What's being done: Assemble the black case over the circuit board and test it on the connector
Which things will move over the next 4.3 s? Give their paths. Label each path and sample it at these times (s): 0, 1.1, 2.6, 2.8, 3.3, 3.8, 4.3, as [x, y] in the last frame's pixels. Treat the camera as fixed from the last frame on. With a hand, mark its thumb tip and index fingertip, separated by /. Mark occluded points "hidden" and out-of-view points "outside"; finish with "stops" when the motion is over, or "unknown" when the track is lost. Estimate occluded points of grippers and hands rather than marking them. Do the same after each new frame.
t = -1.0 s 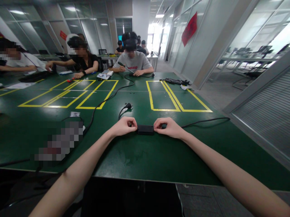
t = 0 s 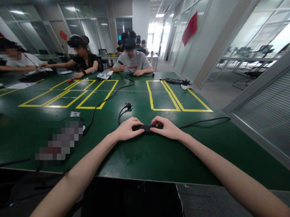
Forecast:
black case top cover: [146, 128] [145, 128] [147, 127] [146, 128] [147, 129] [150, 129] [186, 95]
black case bottom shell: [146, 133] [146, 133] [147, 131] [146, 131] [147, 132] [149, 133] [184, 98]
left hand: [142, 131]/[144, 128] [147, 134]/[144, 131] [147, 132]/[145, 128] [147, 134]/[144, 127] [145, 133]/[146, 128] [146, 133]/[150, 127] [144, 129]/[150, 122]
right hand: [150, 129]/[152, 128] [148, 128]/[150, 131] [149, 133]/[147, 125] [147, 134]/[148, 128] [147, 134]/[146, 129] [149, 134]/[153, 130] [185, 99]/[191, 101]

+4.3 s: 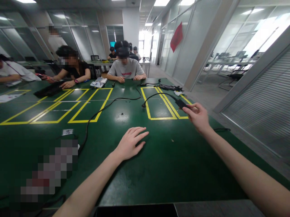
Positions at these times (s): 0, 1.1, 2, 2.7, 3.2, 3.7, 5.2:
black case top cover: [181, 104] [195, 114] [196, 115] [144, 143] [145, 135] [144, 132] [144, 130]
black case bottom shell: [180, 107] [190, 121] [189, 119] [144, 155] [145, 155] [145, 155] [148, 147]
circuit board with power cables: hidden [189, 117] [193, 117] [145, 149] [146, 144] [145, 143] [145, 136]
left hand: [143, 141]/[149, 134] [144, 145]/[148, 141] [144, 144]/[148, 142] [148, 155]/[144, 146] [145, 154]/[145, 140] [144, 150]/[146, 138] [139, 135]/[138, 139]
right hand: [181, 108]/[187, 110] [196, 116]/[195, 116] [192, 116]/[195, 114] [148, 153]/[143, 147] [147, 148]/[143, 141] [147, 147]/[143, 139] [154, 135]/[156, 137]

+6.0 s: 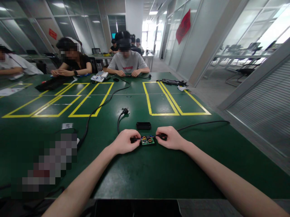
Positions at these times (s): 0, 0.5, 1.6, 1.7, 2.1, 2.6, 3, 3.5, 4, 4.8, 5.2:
black case top cover: [144, 125] [144, 125] [144, 125] [144, 125] [144, 125] [145, 126] [145, 127] [146, 131] [146, 131] [146, 132] [146, 135]
left hand: [138, 141]/[140, 142] [137, 140]/[139, 140] [137, 138]/[135, 142] [137, 138]/[135, 143] [137, 138]/[138, 141] [137, 131]/[138, 132] [137, 131]/[140, 130] [138, 132]/[138, 131] [138, 131]/[139, 129] [138, 130]/[140, 130] [139, 133]/[142, 135]
right hand: [157, 138]/[160, 140] [155, 138]/[157, 140] [153, 134]/[157, 139] [153, 134]/[157, 139] [153, 135]/[158, 139] [152, 131]/[152, 133] [153, 129]/[152, 130] [153, 131]/[153, 129] [153, 131]/[150, 127] [154, 130]/[151, 130] [152, 137]/[150, 135]

